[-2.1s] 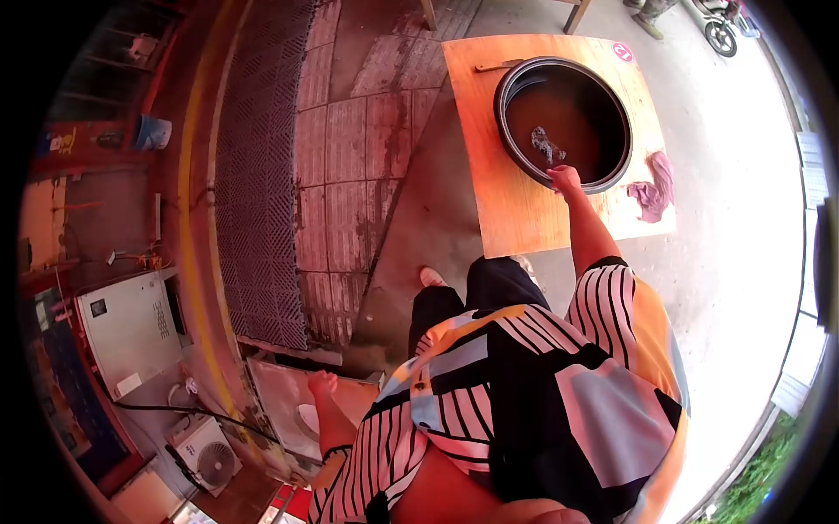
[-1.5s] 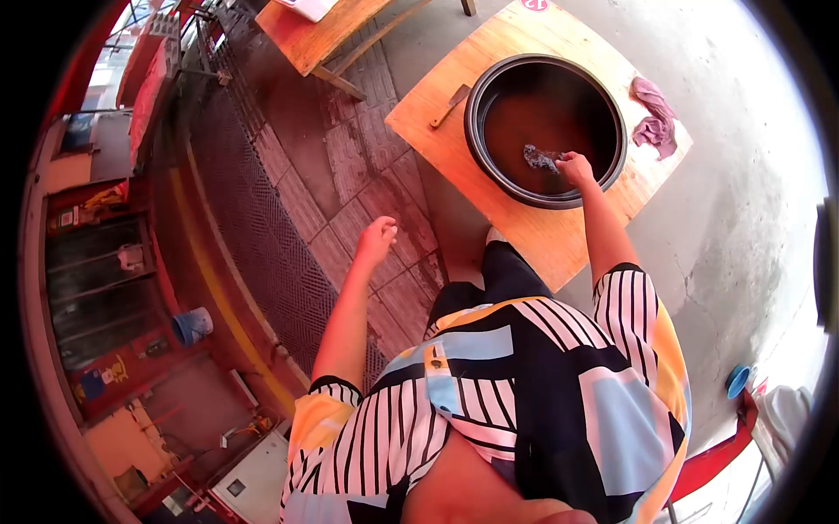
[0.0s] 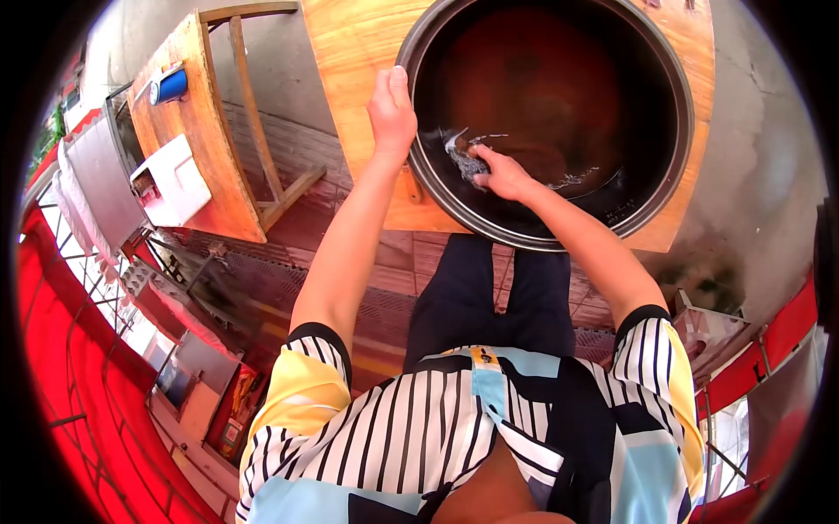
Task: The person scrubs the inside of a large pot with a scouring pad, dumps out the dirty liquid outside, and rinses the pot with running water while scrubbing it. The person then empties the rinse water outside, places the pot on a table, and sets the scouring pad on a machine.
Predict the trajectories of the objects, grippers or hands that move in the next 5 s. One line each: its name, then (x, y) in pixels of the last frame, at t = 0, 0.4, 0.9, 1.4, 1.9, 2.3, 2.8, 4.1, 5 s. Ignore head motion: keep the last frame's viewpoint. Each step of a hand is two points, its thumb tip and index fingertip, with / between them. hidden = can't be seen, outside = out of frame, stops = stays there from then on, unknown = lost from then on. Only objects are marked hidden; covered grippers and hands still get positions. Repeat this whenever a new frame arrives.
gray steel wool scouring pad: (465, 160) (482, 25) (460, 149) (636, 143) (549, 203) (598, 141) (463, 31) (477, 38) (494, 106)
right hand: (477, 177)/(473, 153) (486, 16)/(495, 15) (464, 165)/(467, 142) (645, 146)/(647, 144) (568, 205)/(566, 200) (596, 145)/(602, 140) (454, 48)/(467, 28) (467, 54)/(484, 37) (588, 60)/(599, 49)

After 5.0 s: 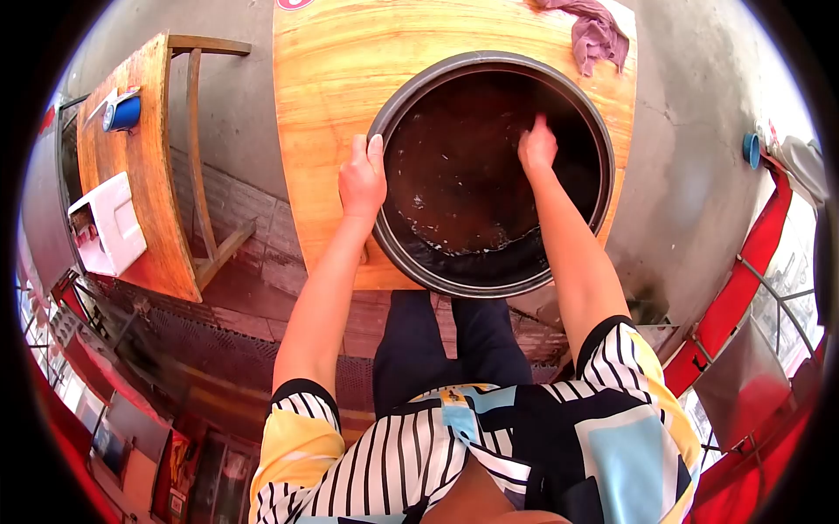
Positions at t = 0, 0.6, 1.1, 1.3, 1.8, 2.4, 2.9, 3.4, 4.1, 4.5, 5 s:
gray steel wool scouring pad: (442, 174) (446, 213) (513, 173) (477, 138) (528, 195) (499, 215) (475, 231) (522, 125) (474, 236) (539, 170) (409, 137)
right hand: (525, 131)/(536, 120) (458, 226)/(446, 214) (511, 178)/(518, 165) (477, 155)/(481, 138) (525, 205)/(529, 189) (434, 124)/(429, 115) (483, 241)/(480, 227) (513, 121)/(526, 119) (486, 240)/(478, 234) (538, 162)/(556, 159) (404, 144)/(409, 132)

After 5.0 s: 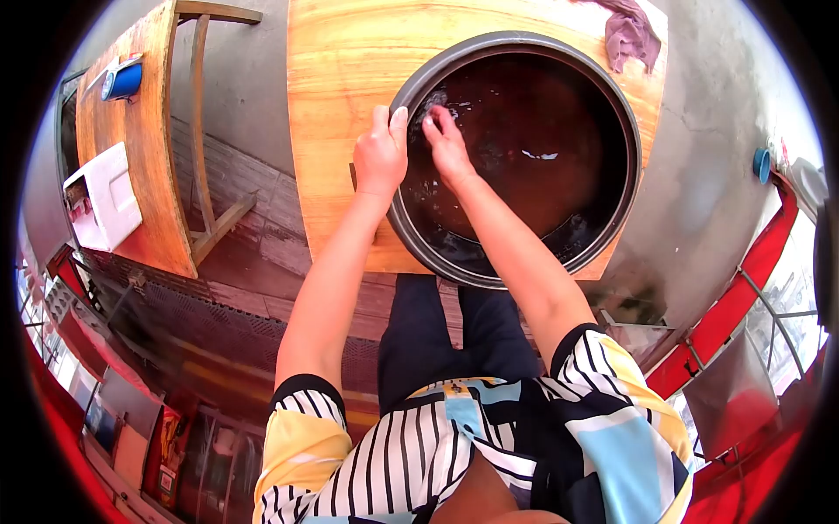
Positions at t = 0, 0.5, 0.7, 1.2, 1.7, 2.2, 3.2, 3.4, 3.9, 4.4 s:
large black metal pot: (513, 160) (501, 171) (499, 173) (511, 173) (524, 174) (554, 210) (785, 308) (814, 274) hidden hidden
gray steel wool scouring pad: (431, 114) (558, 230) (560, 233) (562, 242) (604, 197) (617, 214) (792, 319) (816, 294) hidden hidden
left hand: (402, 112)/(391, 122) (401, 112)/(388, 125) (402, 111)/(388, 124) (402, 113)/(388, 123) (402, 112)/(392, 122) (449, 148)/(435, 152) (802, 264)/(802, 247) unknown
right hand: (427, 120)/(431, 109) (561, 234)/(559, 227) (591, 149)/(588, 133) (574, 241)/(574, 238) (604, 207)/(642, 195) (615, 230)/(640, 213) (787, 326)/(799, 318) (812, 301)/(820, 293) unknown

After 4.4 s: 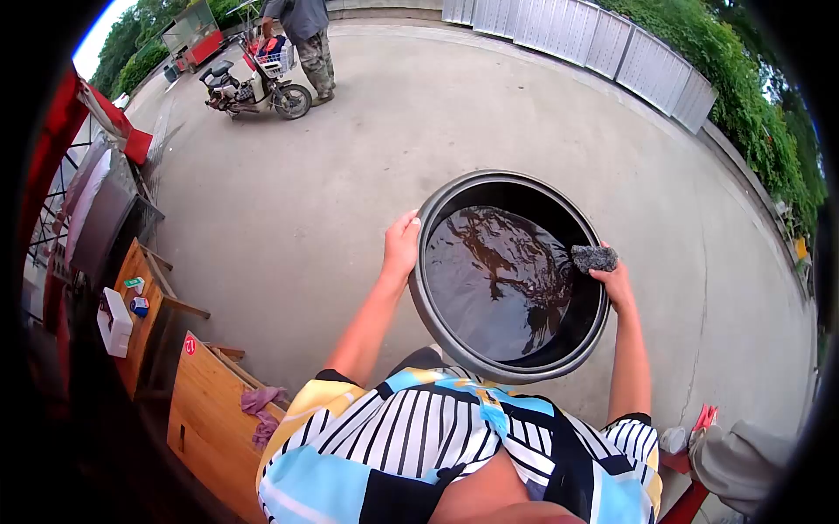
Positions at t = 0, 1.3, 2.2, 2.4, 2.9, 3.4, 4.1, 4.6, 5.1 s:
large black metal pot: (509, 275) (566, 50) (492, 1) outside outside outside outside outside outside
gray steel wool scouring pad: (594, 258) (597, 47) outside outside outside outside outside outside outside
left hand: (415, 224)/(423, 216) (524, 33)/(525, 34) outside outside outside outside outside outside outside
right hand: (594, 277)/(603, 246) (598, 48)/(598, 46) outside outside outside outside outside outside outside

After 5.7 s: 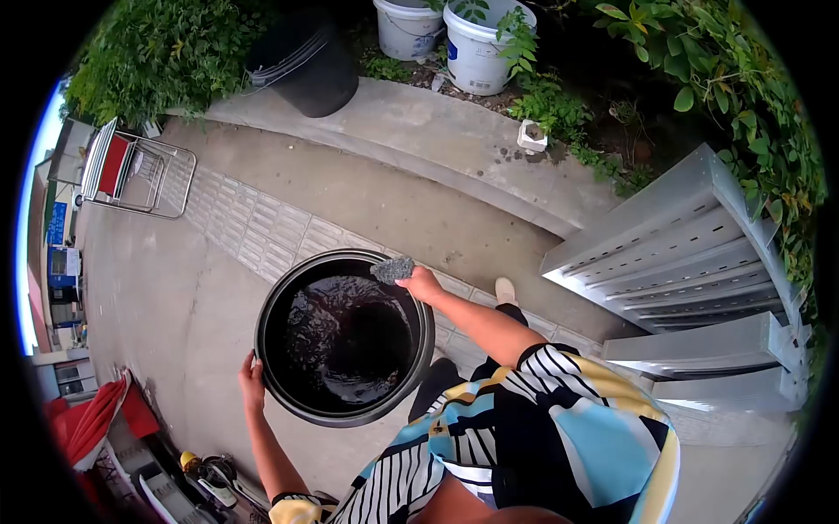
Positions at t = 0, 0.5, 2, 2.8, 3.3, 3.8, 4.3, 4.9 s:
large black metal pot: (345, 338) (452, 196) (350, 469) (371, 515) outside outside outside outside
gray steel wool scouring pad: (392, 270) (515, 183) (276, 399) (376, 509) outside outside outside outside
left hand: (260, 357)/(256, 347) (364, 136)/(356, 146) (383, 516)/(384, 514) (419, 522)/(420, 520) outside outside outside outside
right hand: (399, 280)/(406, 275) (515, 196)/(515, 201) (288, 401)/(281, 393) (353, 505)/(343, 515) (318, 465)/(317, 463) outside outside outside

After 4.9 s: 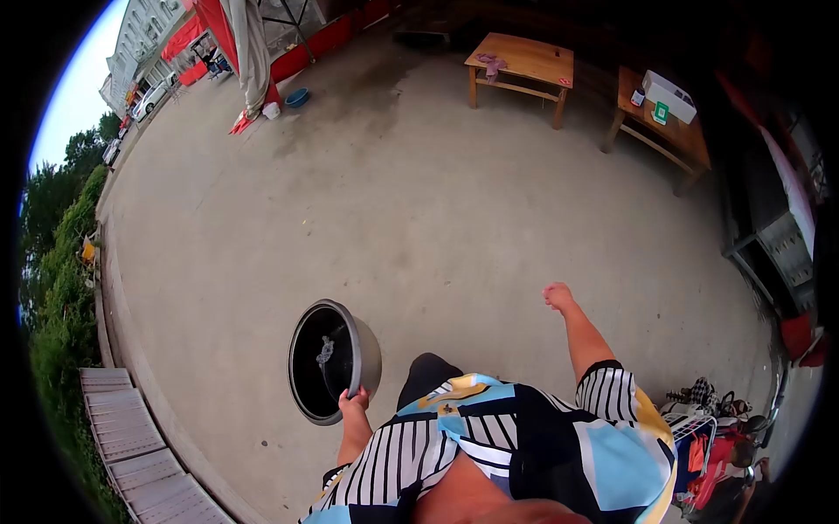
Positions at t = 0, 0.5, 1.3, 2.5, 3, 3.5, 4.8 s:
large black metal pot: (332, 362) (326, 250) (344, 94) (480, 18) (510, 33) (516, 38) (521, 34)
gray steel wool scouring pad: (325, 351) (325, 244) (345, 89) (492, 17) (523, 34) (530, 39) hidden
left hand: (343, 389)/(355, 387) (332, 262)/(345, 259) (346, 106)/(343, 106) (459, 15)/(460, 16) (492, 26)/(494, 26) (504, 28)/(501, 31) (531, 34)/(531, 34)
right hand: (543, 293)/(544, 294) (516, 231)/(519, 232) (430, 56)/(432, 58) (488, 27)/(491, 30) (506, 41)/(510, 45) (521, 38)/(527, 38) (530, 51)/(531, 52)

